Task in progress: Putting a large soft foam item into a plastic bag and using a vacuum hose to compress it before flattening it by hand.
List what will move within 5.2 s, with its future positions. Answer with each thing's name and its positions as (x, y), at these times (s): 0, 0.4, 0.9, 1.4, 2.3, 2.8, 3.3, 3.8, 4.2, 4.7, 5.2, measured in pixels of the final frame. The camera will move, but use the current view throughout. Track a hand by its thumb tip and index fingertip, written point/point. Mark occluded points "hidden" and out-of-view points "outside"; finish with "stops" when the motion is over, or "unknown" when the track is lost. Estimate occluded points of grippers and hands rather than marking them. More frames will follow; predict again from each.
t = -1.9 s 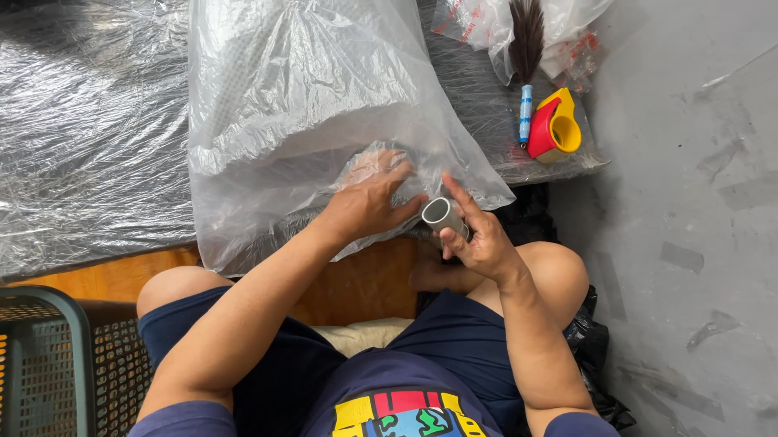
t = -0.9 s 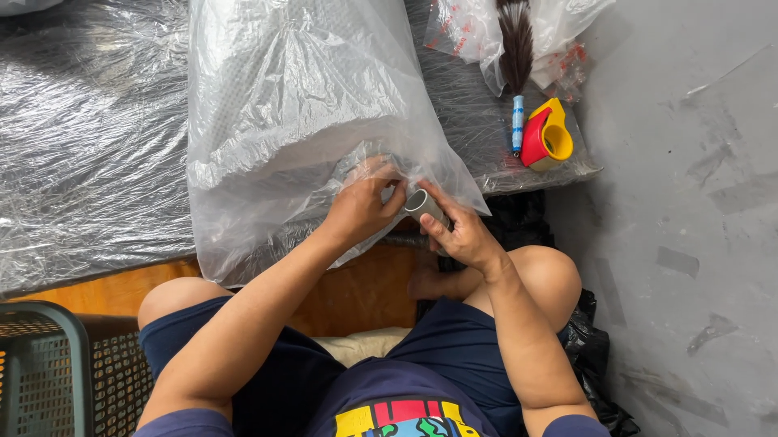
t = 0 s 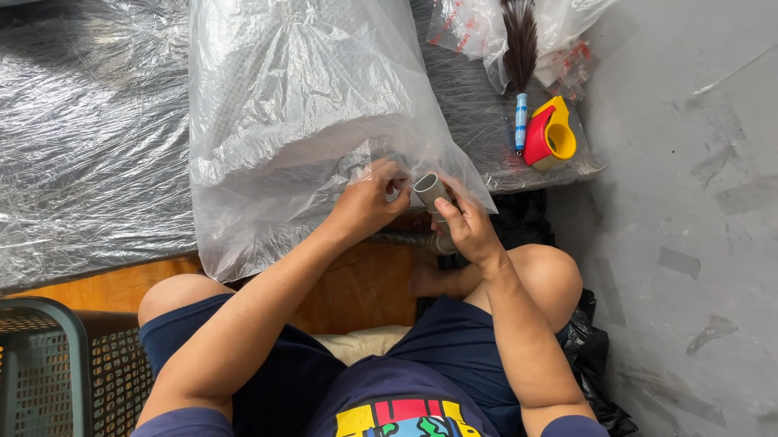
grey vacuum hose with nozzle: (435, 204) (434, 202) (434, 205) (430, 205) (431, 220) (429, 222) (426, 222) (428, 231) (424, 232) (427, 239) (423, 241)
left hand: (417, 189)/(401, 187) (412, 186)/(405, 182) (417, 185)/(407, 186) (415, 189)/(402, 190) (410, 187)/(395, 182) (406, 182)/(404, 185) (409, 187)/(410, 192) (411, 199)/(411, 190) (411, 179)/(415, 194) (412, 196)/(413, 202) (415, 192)/(415, 205)
right hand: (440, 198)/(428, 176) (429, 197)/(432, 177) (415, 197)/(421, 186) (414, 197)/(420, 185) (420, 183)/(429, 159) (416, 183)/(430, 171) (421, 179)/(441, 171) (420, 189)/(438, 181) (412, 208)/(426, 186) (421, 206)/(443, 183) (411, 202)/(431, 163)

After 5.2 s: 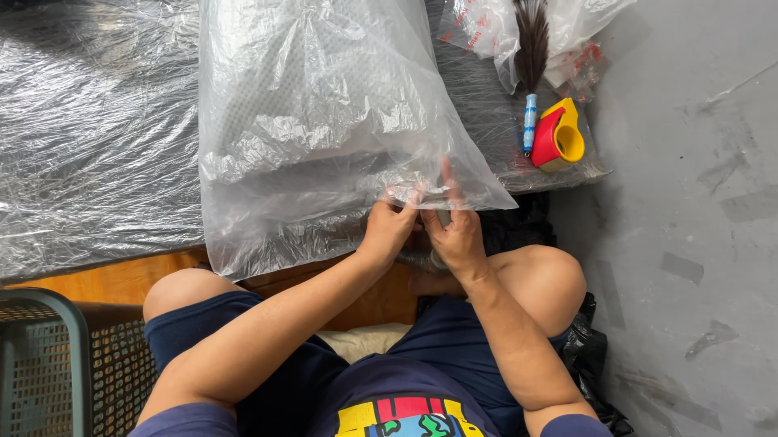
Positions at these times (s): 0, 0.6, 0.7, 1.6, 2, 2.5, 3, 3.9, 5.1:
grey vacuum hose with nozzle: (430, 240) (434, 242) (435, 242) (437, 240) (433, 243) (427, 255) (430, 265) (429, 265) (430, 258)
left hand: (422, 191)/(421, 204) (423, 193)/(421, 208) (431, 191)/(426, 211) (434, 193)/(429, 214) (427, 192)/(423, 209) (418, 194)/(414, 190) (416, 196)/(422, 204) (424, 198)/(417, 180) (414, 274)/(405, 264)
right hand: (420, 201)/(441, 162) (430, 207)/(440, 176) (441, 212)/(450, 170) (435, 207)/(450, 193) (422, 205)/(444, 190) (419, 217)/(438, 185) (439, 218)/(427, 194) (454, 131)/(458, 144) (398, 178)/(403, 173)

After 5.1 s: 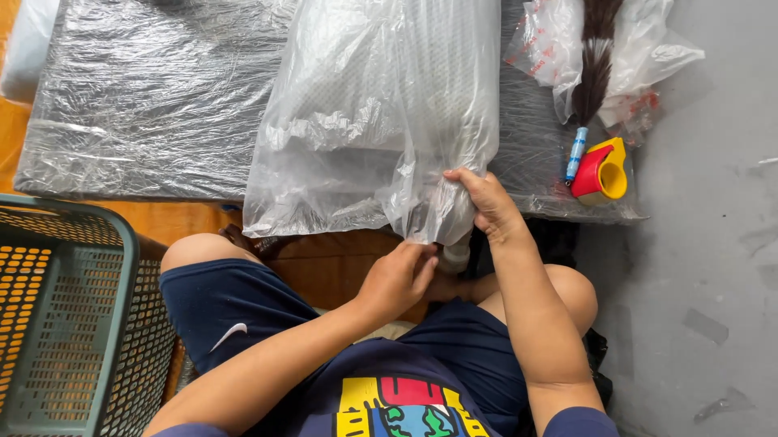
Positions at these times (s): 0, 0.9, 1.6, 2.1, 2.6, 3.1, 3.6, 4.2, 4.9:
white foam pillow in clear plastic bag: (383, 109) (383, 103) (395, 90) (397, 80) (400, 73) (405, 80) (404, 80) (405, 72) (404, 56)
grey vacuum hose with nozzle: (455, 252) (453, 246) (442, 244) (441, 247) (439, 247) (434, 246) (432, 247) (434, 242) (422, 236)
left hand: (438, 261)/(431, 250) (418, 235)/(425, 215) (364, 154)/(337, 169) (377, 171)/(354, 168) (389, 187)/(369, 170) (409, 200)/(389, 169) (409, 200)/(401, 188) (402, 192)/(388, 186) (374, 164)/(367, 167)
right hand: (442, 171)/(446, 171) (424, 184)/(433, 172) (423, 178)/(430, 168) (414, 188)/(423, 171) (411, 189)/(416, 177) (402, 173)/(412, 165) (401, 189)/(408, 166) (388, 181)/(398, 162) (384, 176)/(399, 154)

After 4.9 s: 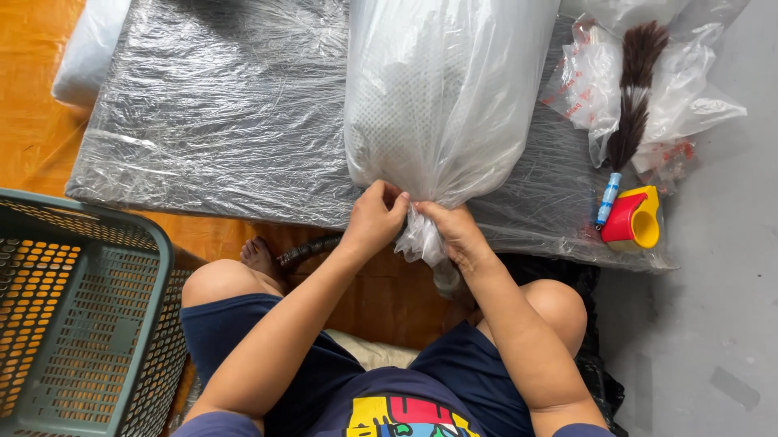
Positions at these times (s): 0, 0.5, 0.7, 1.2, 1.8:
white foam pillow in clear plastic bag: (445, 100) (444, 89) (443, 90) (445, 87) (414, 104)
left hand: (406, 201)/(397, 203) (417, 229)/(409, 201) (418, 239)/(416, 204) (399, 189)/(389, 196) (400, 185)/(384, 180)
right hand: (413, 212)/(429, 191) (422, 207)/(429, 193) (417, 207)/(424, 190) (423, 218)/(429, 198) (444, 191)/(436, 196)

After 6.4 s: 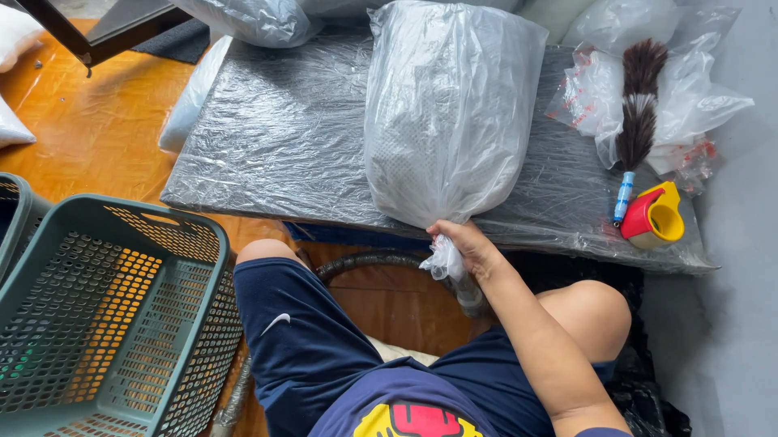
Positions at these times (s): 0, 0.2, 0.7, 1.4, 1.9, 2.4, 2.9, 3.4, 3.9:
white foam pillow in clear plastic bag: (450, 115) (453, 119) (450, 115) (441, 110) (439, 114) (447, 128) (447, 140) (443, 147) (446, 124)
grey vacuum hose with nozzle: (467, 291) (467, 295) (467, 293) (465, 295) (460, 301) hidden hidden hidden (485, 246)
left hand: (72, 385)/(70, 390) (95, 354)/(95, 359) (399, 185)/(374, 157) (438, 161)/(392, 122) (420, 128)/(383, 113) (426, 71)/(386, 68) (421, 50)/(380, 48) (566, 80)/(562, 40) (532, 78)/(524, 45)
right hand: (432, 232)/(440, 232) (433, 233)/(442, 234) (434, 234)/(442, 238) (436, 239)/(436, 240) (438, 245)/(436, 244) (437, 251)/(432, 246) (432, 270)/(429, 263) (439, 287)/(442, 262) (439, 247)/(436, 242)

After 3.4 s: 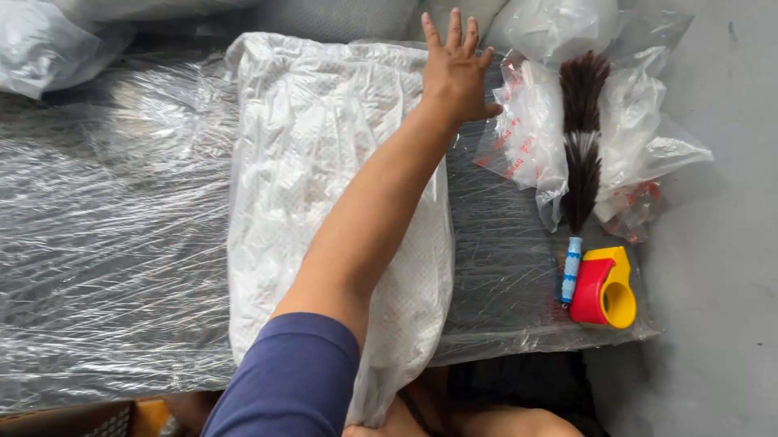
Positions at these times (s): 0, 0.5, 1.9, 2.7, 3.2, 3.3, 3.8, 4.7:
white foam pillow in clear plastic bag: (340, 206) (332, 204) (337, 271) (326, 265) (325, 259) (324, 255) (321, 259) (313, 259)
grey vacuum hose with nozzle: hidden (410, 399) outside outside outside outside outside outside
left hand: (490, 111)/(480, 49) (446, 99)/(429, 50) (283, 318)/(220, 269) (329, 305)/(244, 243) (328, 310)/(251, 245) (328, 310)/(252, 246) (321, 311)/(253, 251) (315, 242)/(272, 190)
right hand: (359, 432)/(360, 377) (345, 428)/(342, 404) outside/(341, 426) outside/(333, 430) outside outside outside outside/(334, 424)

